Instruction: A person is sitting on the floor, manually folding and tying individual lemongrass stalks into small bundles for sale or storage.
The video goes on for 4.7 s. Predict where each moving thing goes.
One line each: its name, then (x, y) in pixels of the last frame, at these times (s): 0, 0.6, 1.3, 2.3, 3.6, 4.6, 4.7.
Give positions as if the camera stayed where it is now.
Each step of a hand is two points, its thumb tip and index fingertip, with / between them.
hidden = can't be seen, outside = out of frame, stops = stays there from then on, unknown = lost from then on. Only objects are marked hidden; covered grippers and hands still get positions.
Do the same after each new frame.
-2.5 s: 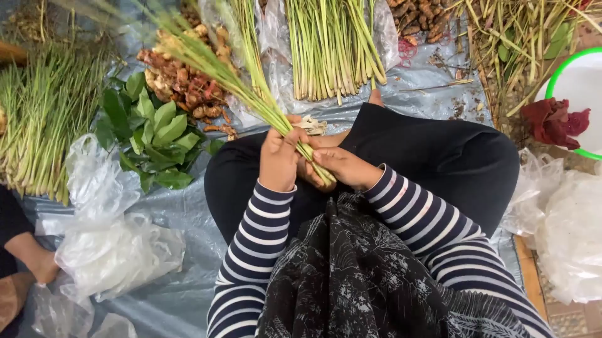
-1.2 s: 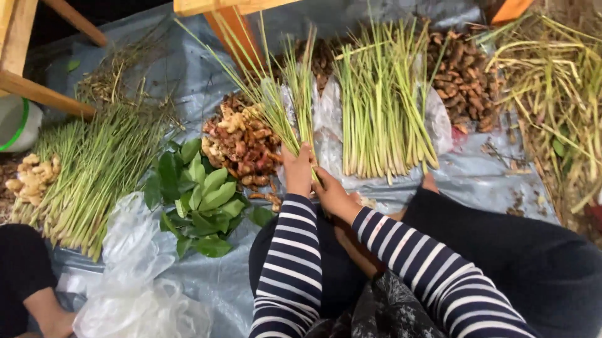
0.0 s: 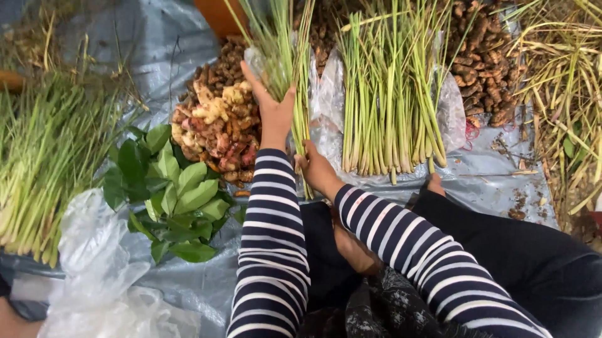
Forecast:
tied lemongrass bundle: (287, 94) (300, 100) (302, 100) (292, 91) (294, 100) stops
small lemongrass bundle: hidden hidden hidden hidden hidden (422, 264) (403, 288)
left hand: (294, 89)/(241, 63) (296, 120)/(285, 118) (307, 131)/(287, 123) (320, 146)/(309, 132) (381, 179)/(383, 179) (479, 278)/(494, 252) (465, 275)/(477, 253)
right hand: (299, 158)/(304, 141) (305, 143)/(312, 130) (308, 150)/(318, 129) (369, 192)/(363, 175) (440, 146)/(438, 143) (492, 301)/(483, 284) (500, 313)/(486, 294)

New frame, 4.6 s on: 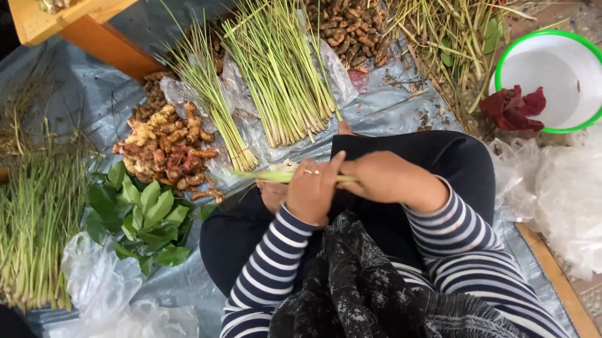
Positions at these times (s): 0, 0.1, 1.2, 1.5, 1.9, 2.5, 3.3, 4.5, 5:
small lemongrass bundle: (292, 177) (276, 197) (295, 221) (284, 199) (287, 186) (287, 184) (278, 186) (338, 256) (345, 268)
left hand: (341, 174)/(340, 148) (331, 175)/(332, 155) (302, 174)/(311, 183) (283, 138)/(293, 145) (285, 136)/(297, 145) (284, 134)/(296, 143) (271, 136)/(283, 143) (374, 241)/(344, 201) (350, 228)/(366, 206)
right hand: (348, 184)/(347, 178) (344, 187)/(334, 178) (311, 167)/(301, 156) (359, 89)/(356, 85) (329, 96)/(334, 81) (332, 109)/(339, 105) (341, 91)/(344, 88) (347, 208)/(370, 186) (367, 252)/(380, 206)

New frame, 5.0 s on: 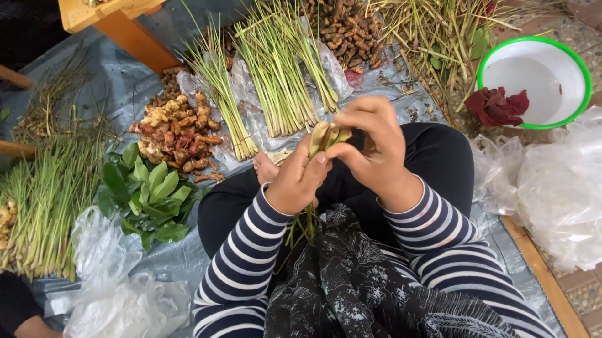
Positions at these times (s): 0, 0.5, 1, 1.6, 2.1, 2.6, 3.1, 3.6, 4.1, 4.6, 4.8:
small lemongrass bundle: (310, 178) (312, 185) (283, 143) (218, 152) (277, 197) (273, 226) (270, 216) (271, 198) (273, 191) (275, 193) (273, 197)
left hand: (319, 152)/(335, 138) (329, 153)/(348, 140) (240, 98)/(257, 97) (242, 157)/(248, 140) (297, 201)/(292, 202) (300, 193)/(306, 193) (297, 181)/(300, 189) (279, 175)/(284, 183) stops
right hand: (324, 150)/(335, 111) (345, 133)/(312, 120) (293, 174)/(284, 142) (337, 118)/(340, 90) (288, 181)/(284, 181) (288, 171)/(295, 178) (285, 160)/(288, 163) (394, 54)/(392, 56) (368, 66)/(359, 60) (362, 65)/(362, 67) (348, 53)/(350, 52)

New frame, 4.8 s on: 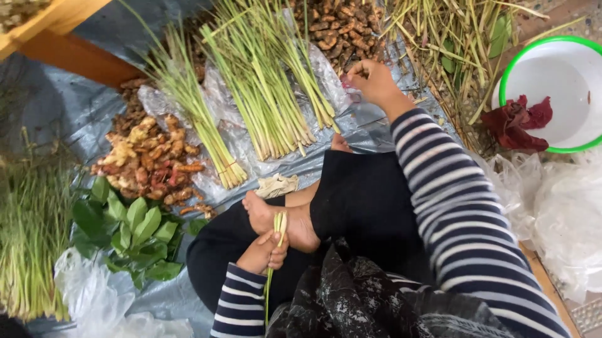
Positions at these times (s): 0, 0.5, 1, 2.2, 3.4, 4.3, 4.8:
small lemongrass bundle: (271, 265) (276, 293) (278, 295) (289, 297) (269, 293) (271, 296) (272, 304)
red rubber band: (348, 81) (293, 250) (303, 255) (300, 249) (284, 266) (290, 258) (285, 254)
left hand: (280, 233)/(282, 241) (304, 253)/(293, 251) (294, 255)/(287, 261) (300, 252)/(304, 253) (268, 240)/(281, 243) (282, 248)/(287, 247) (280, 253)/(283, 251)
right hand: (349, 80)/(352, 79) (298, 251)/(293, 243) (303, 251)/(308, 256) (300, 248)/(300, 203) (304, 274)/(294, 280) (294, 263)/(299, 256) (314, 239)/(302, 230)

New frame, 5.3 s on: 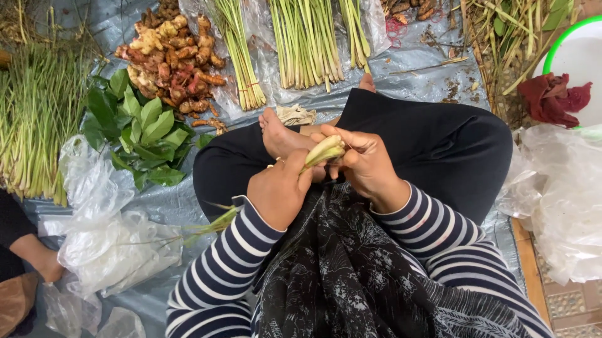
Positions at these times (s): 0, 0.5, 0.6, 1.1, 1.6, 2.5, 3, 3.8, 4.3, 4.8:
small lemongrass bundle: (263, 191) (248, 193) (248, 185) (284, 79) (256, 87) (197, 50) (228, 23) (236, 29) (235, 41) (235, 41)
left hand: (309, 167)/(303, 157) (300, 167)/(295, 161) (298, 170)/(295, 163) (284, 131)/(265, 107) (278, 127)/(278, 112) (215, 71)/(192, 61) (232, 39)/(214, 22) (240, 53)/(222, 38) (288, 58)/(275, 47) (282, 50)/(278, 51)
right hand: (352, 155)/(328, 124) (318, 164)/(314, 149) (316, 175)/(310, 160) (313, 156)/(306, 158) (298, 165)/(296, 169) (247, 95)/(242, 75) (241, 83)/(237, 81) (260, 84)/(254, 87) (272, 109)/(273, 112) (267, 108)/(268, 112)

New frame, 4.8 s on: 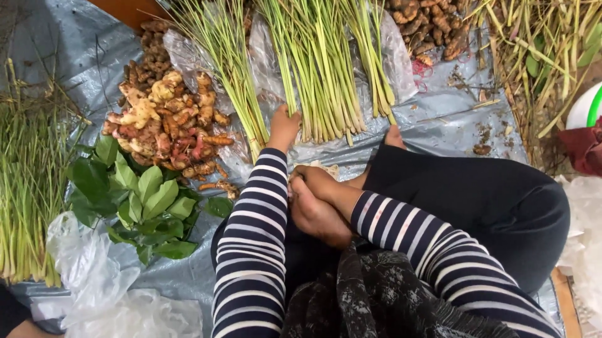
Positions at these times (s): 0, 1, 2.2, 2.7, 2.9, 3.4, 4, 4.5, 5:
bunch of loose lemongrass stalks: (282, 61) (286, 193) outside (306, 274) (307, 268) (309, 261) stops
left hand: (295, 111)/(288, 108) (361, 209)/(358, 197) (344, 267)/(350, 277) (328, 204)/(330, 213) (331, 205)/(332, 213) (339, 213)/(335, 224) (340, 215)/(341, 220) stops
right hand: (289, 184)/(289, 185) (375, 189)/(362, 195) (341, 267)/(319, 265) (362, 136)/(363, 126) (327, 133)/(323, 114) (333, 125)/(332, 120) (334, 129)/(332, 122) (350, 133)/(341, 118) (385, 101)/(378, 97)

